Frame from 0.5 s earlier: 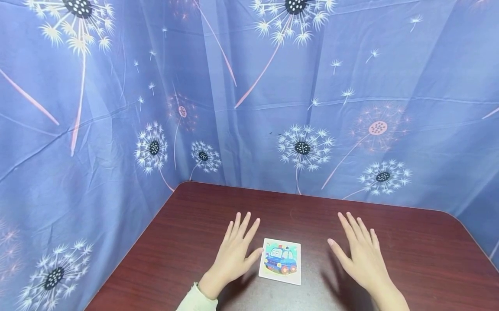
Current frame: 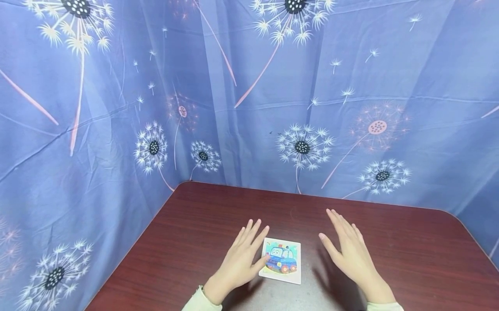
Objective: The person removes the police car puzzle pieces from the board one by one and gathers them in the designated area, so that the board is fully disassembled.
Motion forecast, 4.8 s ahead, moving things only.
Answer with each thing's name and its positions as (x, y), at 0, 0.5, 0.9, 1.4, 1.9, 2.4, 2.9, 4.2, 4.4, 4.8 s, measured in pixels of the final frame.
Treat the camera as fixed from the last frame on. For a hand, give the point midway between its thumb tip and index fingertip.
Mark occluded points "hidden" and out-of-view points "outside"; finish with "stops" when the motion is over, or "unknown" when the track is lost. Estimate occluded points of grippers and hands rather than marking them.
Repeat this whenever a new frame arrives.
left hand: (272, 242) (278, 251) (284, 259) (288, 267) (288, 275) (287, 278) (288, 277) (287, 280) stops
right hand: (326, 223) (315, 219) (306, 219) (295, 221) (284, 229) (277, 238) (277, 240) (276, 245) stops

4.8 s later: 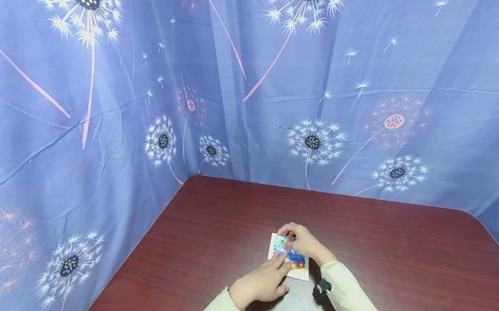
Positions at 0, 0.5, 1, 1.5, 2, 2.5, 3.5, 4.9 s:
turquoise corner puzzle piece with yellow spot: (281, 241) (280, 241) (283, 237) (296, 233) (311, 234) (321, 239) (321, 240) hidden
right hand: (284, 241) (283, 239) (287, 234) (299, 229) (314, 230) (323, 236) (326, 238) (297, 235)

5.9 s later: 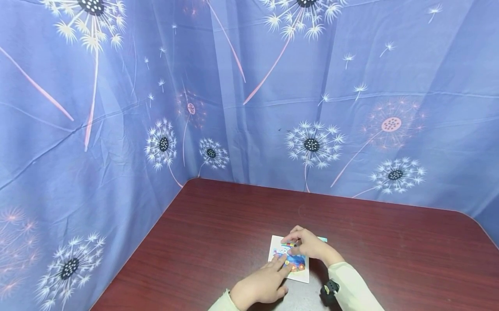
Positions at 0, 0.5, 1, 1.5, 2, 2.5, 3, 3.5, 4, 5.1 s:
puzzle piece with police siren: (290, 245) (290, 245) (290, 244) (290, 244) (290, 244) (291, 243) (294, 239) (305, 235) (321, 231) (340, 244)
right hand: (287, 248) (288, 248) (289, 248) (292, 245) (292, 244) (293, 240) (296, 237) (306, 231) (323, 228) (341, 241)

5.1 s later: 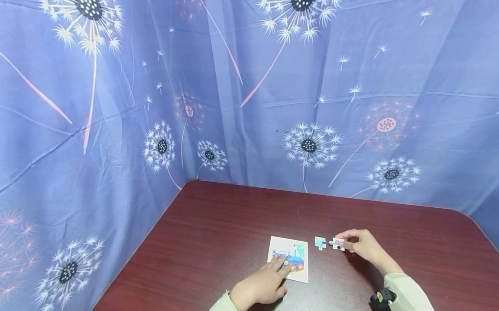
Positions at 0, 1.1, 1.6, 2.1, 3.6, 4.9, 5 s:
right hand: (339, 241) (342, 243) (342, 241) (331, 233) (299, 253) (300, 247) (300, 247)

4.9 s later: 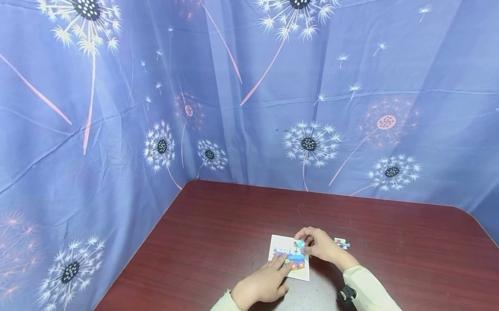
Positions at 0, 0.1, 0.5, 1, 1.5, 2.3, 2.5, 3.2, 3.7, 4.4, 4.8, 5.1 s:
turquoise corner puzzle piece with car roof: (300, 244) (300, 244) (300, 244) (304, 240) (320, 234) (353, 237) (360, 241) (360, 245) stops
right hand: (301, 245) (301, 245) (300, 243) (304, 238) (321, 231) (354, 234) (361, 239) (363, 244) (364, 244) (365, 243) (360, 237) (339, 229)

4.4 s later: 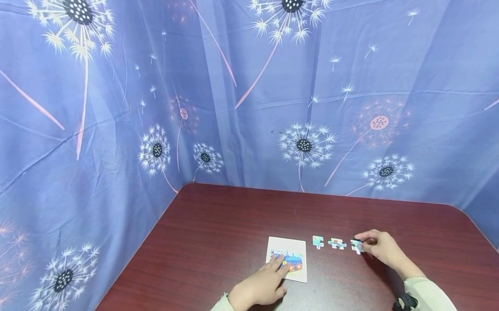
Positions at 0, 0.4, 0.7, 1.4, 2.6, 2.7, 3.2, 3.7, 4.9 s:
puzzle piece with blue car hood: (274, 255) (274, 255) (274, 255) (274, 255) (276, 256) (276, 256) (276, 256) (276, 254) (306, 240)
right hand: (361, 243) (357, 236) (335, 229) (293, 235) (279, 254) (279, 254) (279, 253) (279, 251) (308, 236)

